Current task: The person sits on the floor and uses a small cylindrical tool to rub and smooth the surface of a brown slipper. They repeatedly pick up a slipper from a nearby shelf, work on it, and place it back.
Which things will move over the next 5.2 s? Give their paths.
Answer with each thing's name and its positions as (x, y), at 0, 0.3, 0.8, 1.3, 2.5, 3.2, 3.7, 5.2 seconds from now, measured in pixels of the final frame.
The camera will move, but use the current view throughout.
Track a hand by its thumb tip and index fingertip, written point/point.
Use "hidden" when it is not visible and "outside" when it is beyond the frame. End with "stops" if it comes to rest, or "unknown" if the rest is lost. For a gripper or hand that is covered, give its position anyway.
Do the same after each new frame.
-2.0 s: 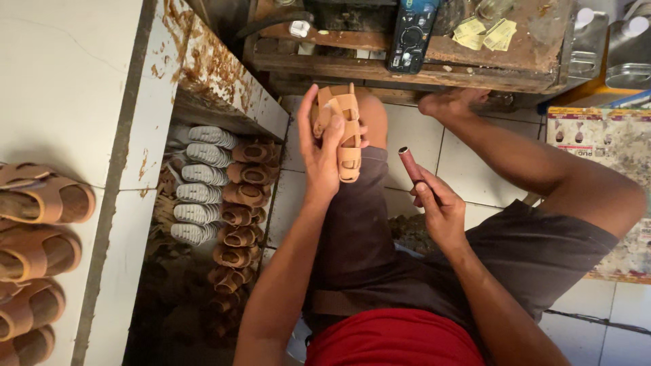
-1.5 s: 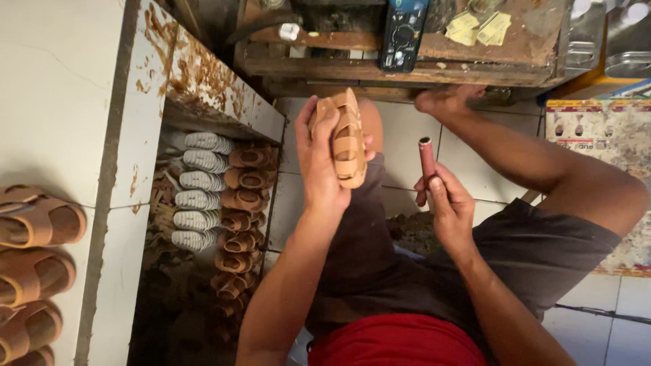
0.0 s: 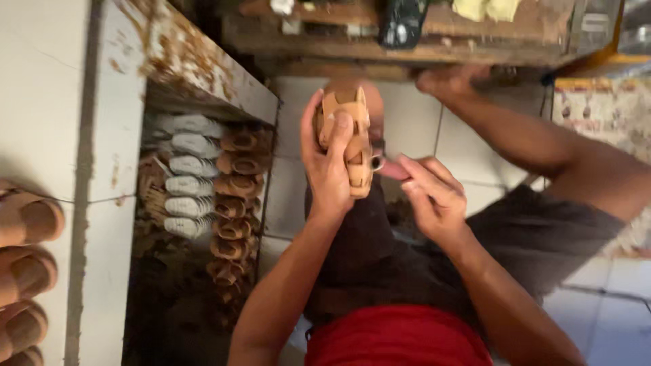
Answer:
reddish cylindrical tube tool: (395, 170) (397, 161) (403, 174) (380, 167) (407, 147) (406, 147) (432, 160) hidden
tan strapped slipper: (350, 140) (347, 141) (346, 147) (346, 160) (353, 163) (351, 165) (381, 200) (202, 328)
left hand: (341, 117)/(324, 94) (340, 121)/(323, 95) (338, 125)/(327, 97) (346, 130)/(332, 104) (351, 141)/(337, 110) (352, 142)/(339, 112) (392, 184)/(384, 137) (197, 327)/(207, 312)
right hand: (400, 180)/(396, 157) (404, 172)/(399, 151) (414, 180)/(409, 157) (391, 172)/(386, 151) (410, 161)/(405, 137) (410, 153)/(406, 131) (446, 183)/(420, 164) (470, 137)/(469, 133)

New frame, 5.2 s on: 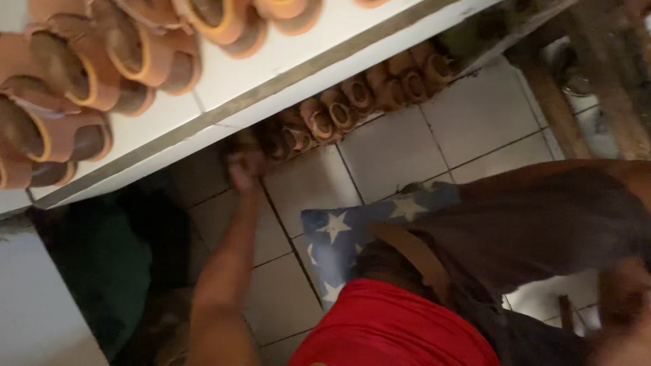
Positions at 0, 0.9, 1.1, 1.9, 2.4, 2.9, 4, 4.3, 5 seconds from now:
reddish cylindrical tube tool: hidden (632, 299) (610, 276) (542, 252) (552, 257) (593, 222) (585, 231) (593, 227) (574, 217)
tan strapped slipper: (245, 148) (230, 157) (245, 159) hidden hidden hidden hidden hidden hidden
tan strapped slipper: outside outside outside outside outside outside outside outside (642, 207)
left hand: (234, 140)/(252, 140) (229, 142)/(225, 140) (322, 150)/(319, 139) outside outside outside outside outside (646, 183)/outside
right hand: (614, 285)/(611, 279) (596, 298)/(599, 304) (578, 267)/(576, 267) (527, 252)/(544, 239) (537, 277)/(561, 265) (579, 241)/(615, 236) (573, 251)/(607, 248) (571, 252)/(603, 247) (571, 251)/(606, 238)

